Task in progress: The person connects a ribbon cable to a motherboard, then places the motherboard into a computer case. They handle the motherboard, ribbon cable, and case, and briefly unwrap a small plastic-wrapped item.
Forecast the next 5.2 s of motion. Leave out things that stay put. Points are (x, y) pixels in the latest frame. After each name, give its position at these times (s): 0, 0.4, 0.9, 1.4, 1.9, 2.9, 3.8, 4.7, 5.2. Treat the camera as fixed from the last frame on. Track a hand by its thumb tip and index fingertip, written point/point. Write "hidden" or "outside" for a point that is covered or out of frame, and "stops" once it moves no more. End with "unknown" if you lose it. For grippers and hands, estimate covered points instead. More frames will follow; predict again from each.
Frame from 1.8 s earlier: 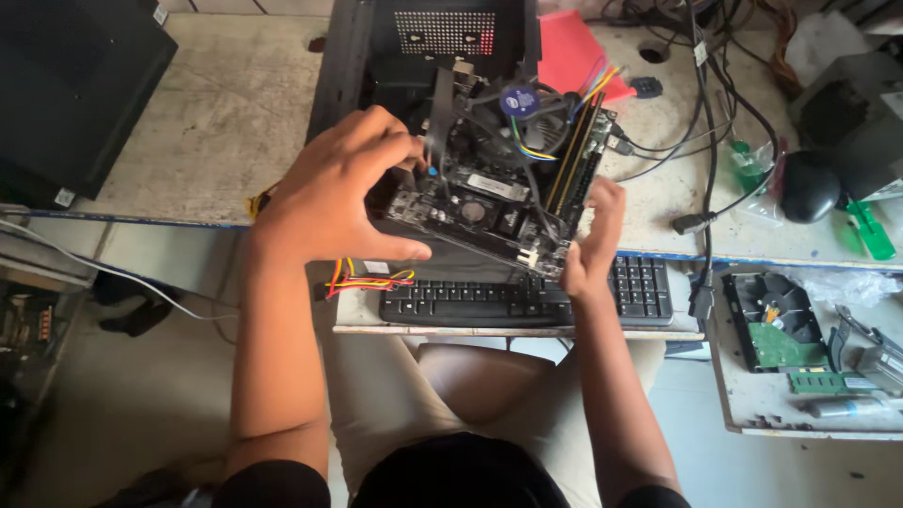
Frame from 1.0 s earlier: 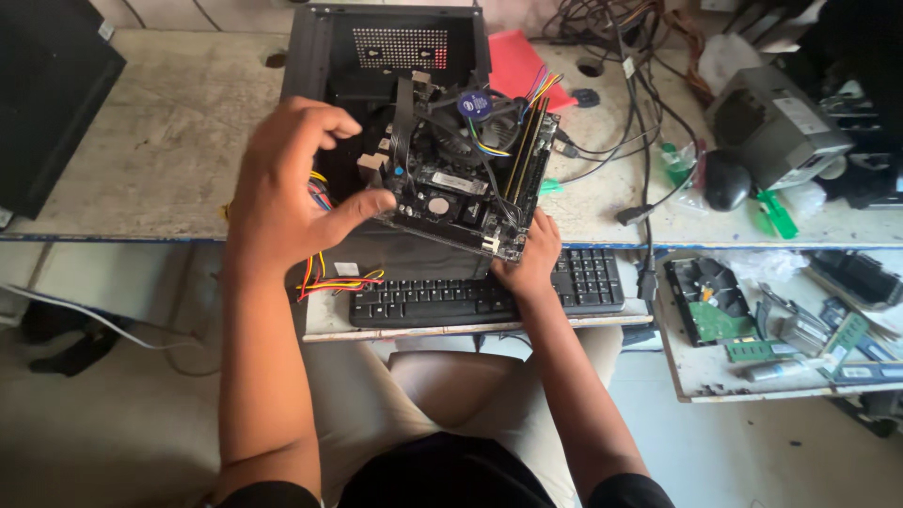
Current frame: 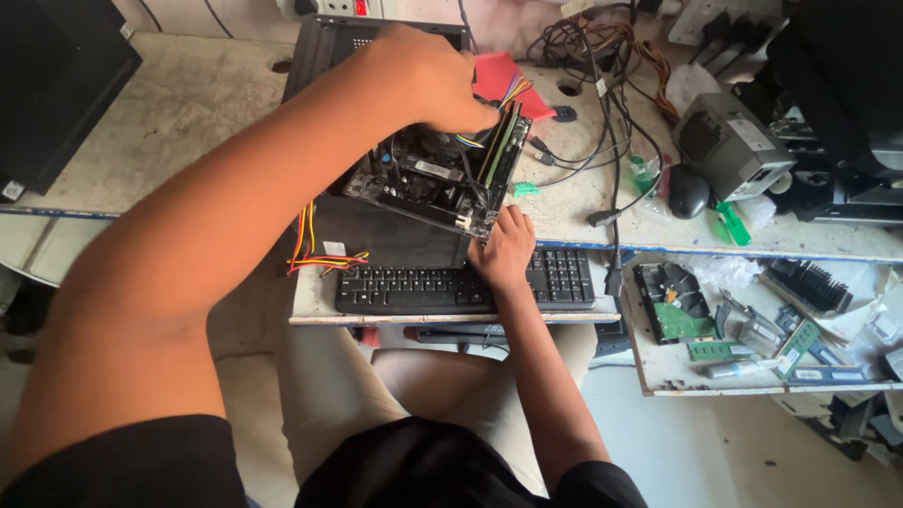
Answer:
black motherboard with CPU fan: (440, 161) (442, 158) (443, 158) (443, 158) (445, 156) (412, 127) (421, 106) (466, 59) (458, 28)
left hand: (494, 123)/(447, 74) (472, 162)/(457, 93) (468, 174)/(457, 104) (475, 171)/(467, 106) (476, 174)/(476, 99) (420, 153)/(486, 68) (425, 134)/(478, 71) outside/(445, 25) outside
right hand: (475, 239)/(481, 223) (477, 235)/(484, 224) (475, 234)/(486, 227) (477, 233)/(487, 225) (476, 231)/(485, 224) (476, 230)/(479, 220) (480, 232)/(482, 224) (486, 74)/(468, 59) (559, 1)/outside

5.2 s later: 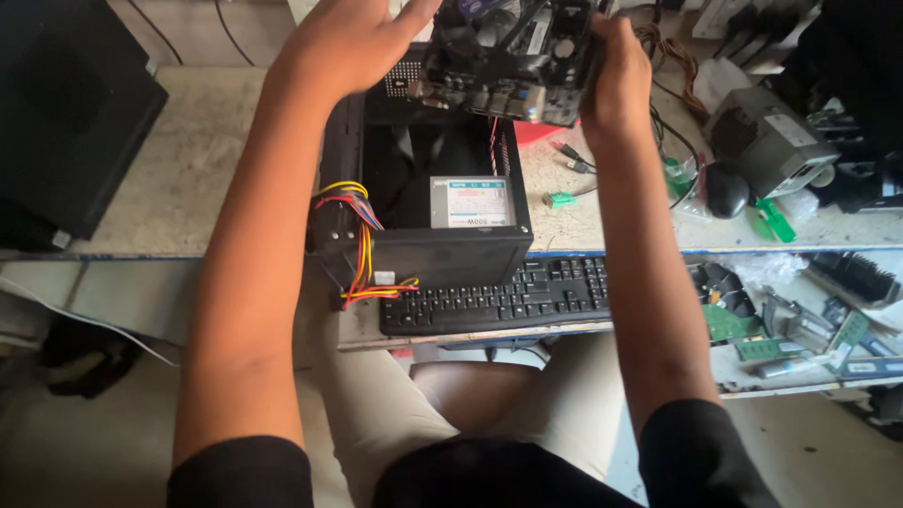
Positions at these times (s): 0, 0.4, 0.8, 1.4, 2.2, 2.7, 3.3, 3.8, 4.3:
black motherboard with CPU fan: (511, 54) (511, 38) (520, 47) (507, 54) (464, 80) (439, 88) (451, 96) (447, 100) (446, 118)
flat black ribbon cable: hidden (522, 27) (479, 89) (425, 56) (438, 53) (401, 34) (398, 34) (398, 35) (413, 51)
left hand: (435, 8)/(408, 3) (459, 176)/(403, 161) (419, 149)/(413, 132) (390, 84)/(380, 71) (423, 126)/(465, 97) (445, 146)/(450, 50) (448, 145)/(452, 66) (445, 161)/(449, 72) (436, 165)/(448, 94)
right hand: (617, 21)/(587, 20) outside outside outside outside/(440, 27) (406, 11)/(406, 32) outside/(442, 10) outside/(444, 11) (599, 136)/(579, 130)

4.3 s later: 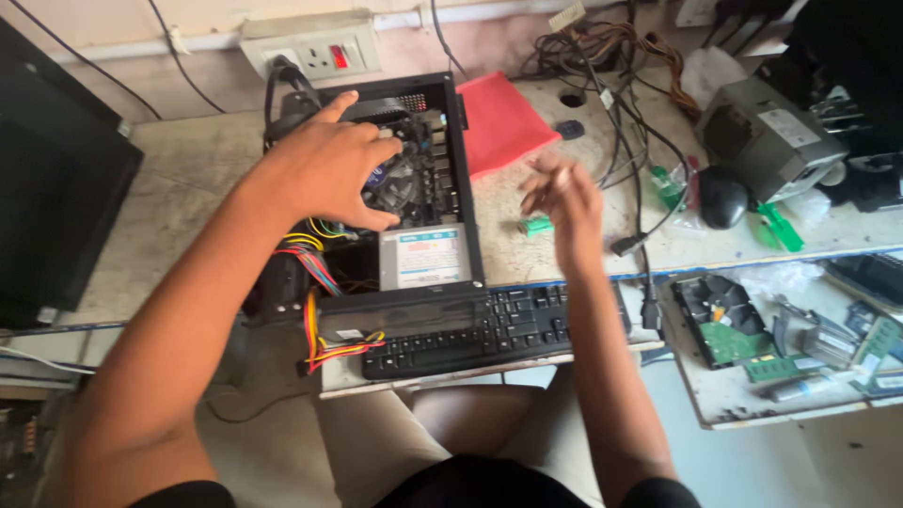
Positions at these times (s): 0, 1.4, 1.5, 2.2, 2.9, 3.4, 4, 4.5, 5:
black motherboard with CPU fan: (392, 172) (399, 190) (395, 192) (414, 198) (423, 196) (415, 193) stops
flat black ribbon cable: (346, 109) (360, 146) stops
left hand: (386, 223)/(392, 146) (410, 208)/(421, 201) (410, 211)/(413, 209) (414, 234)/(427, 214) (434, 232)/(437, 201) (410, 240)/(419, 209) (423, 237)/(427, 207) (411, 238)/(431, 213) (413, 217)/(413, 201)
right hand: (560, 174)/(540, 166) (539, 217)/(538, 226) (535, 218)/(535, 225) (521, 219)/(523, 223) (522, 219)/(522, 225) (520, 219)/(521, 227) (520, 221)/(523, 226) (522, 221)/(523, 225) (527, 223)/(528, 226)

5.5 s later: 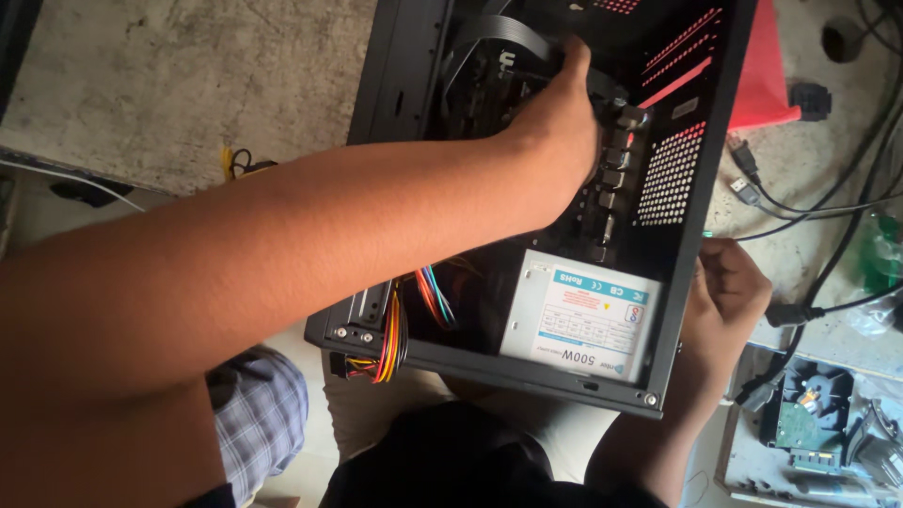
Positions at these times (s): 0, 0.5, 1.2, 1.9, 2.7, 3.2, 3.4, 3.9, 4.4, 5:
black motherboard with CPU fan: (550, 150) (555, 153) (554, 150) (555, 147) (492, 139) (496, 155) (499, 142) (522, 151) (523, 140) (523, 140)
flat black ribbon cable: (501, 30) (501, 30) (506, 30) (510, 37) (473, 38) (472, 33) (463, 24) (486, 25) (507, 26) (507, 26)
left hand: (532, 188)/(540, 149) (531, 183)/(537, 147) (531, 204)/(561, 148) (524, 193)/(545, 147) (490, 218)/(542, 142) (492, 199)/(531, 150) (489, 190)/(524, 153) (482, 170)/(544, 138) (512, 292)/(536, 232) (429, 455)/(428, 455)
right hand: (688, 248)/(681, 248) (682, 249)/(675, 253) (691, 251)/(682, 249) (694, 250)/(690, 256) (693, 273)/(695, 279) (674, 286)/(675, 276) (678, 285)/(675, 275) (715, 290)/(709, 275) outside outside

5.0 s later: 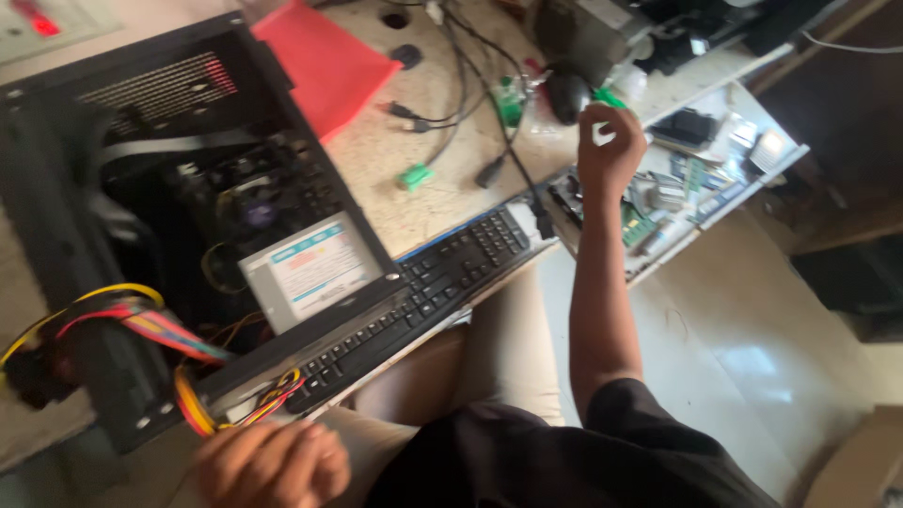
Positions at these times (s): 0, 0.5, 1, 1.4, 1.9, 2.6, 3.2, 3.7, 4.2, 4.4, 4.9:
small white plastic-wrapped packet: (628, 85) (628, 85) (643, 90) (633, 81) (472, 145) (484, 155) (486, 157) (484, 157) (486, 160) stops
left hand: (325, 430)/(317, 427) (478, 337)/(476, 339) (518, 261)/(514, 255) (496, 164)/(489, 163) (489, 164)/(471, 135) (506, 174)/(484, 147) (498, 168)/(478, 149) (506, 175)/(480, 148) (510, 179)/(485, 151) (511, 180)/(488, 153) (497, 181)/(486, 158)
right hand: (585, 115)/(590, 109) (649, 90)/(660, 87) (655, 79)/(659, 79) (650, 112)/(654, 107) (506, 153)/(505, 139) (507, 176)/(517, 122) (512, 169)/(501, 146) (518, 168)/(499, 132) (507, 181)/(496, 135) (509, 184)/(499, 134) (522, 166)/(530, 148)

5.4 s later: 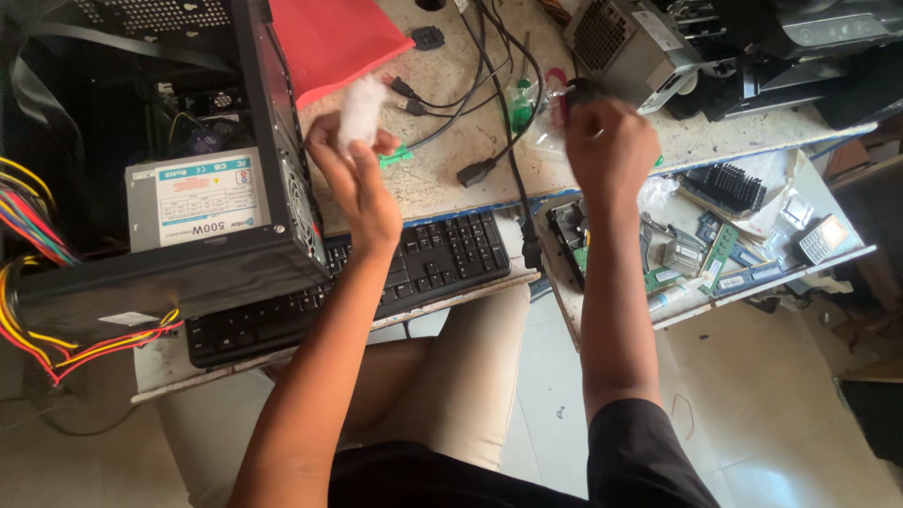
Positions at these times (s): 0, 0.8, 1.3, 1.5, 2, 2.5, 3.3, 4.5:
small white plastic-wrapped packet: (361, 113) (422, 121) (427, 123) (430, 121) (434, 123) (435, 125) (427, 133) (445, 152)
left hand: (359, 140)/(340, 109) (412, 145)/(405, 101) (420, 145)/(410, 101) (423, 142)/(411, 101) (428, 143)/(415, 101) (433, 145)/(417, 104) (439, 145)/(433, 121) (442, 133)/(441, 148)
right hand: (581, 105)/(583, 115) (638, 127)/(642, 119) (611, 151)/(618, 139) (611, 137)/(620, 121) (612, 153)/(627, 153) (633, 142)/(635, 132) (472, 142)/(474, 124) (461, 146)/(461, 157)

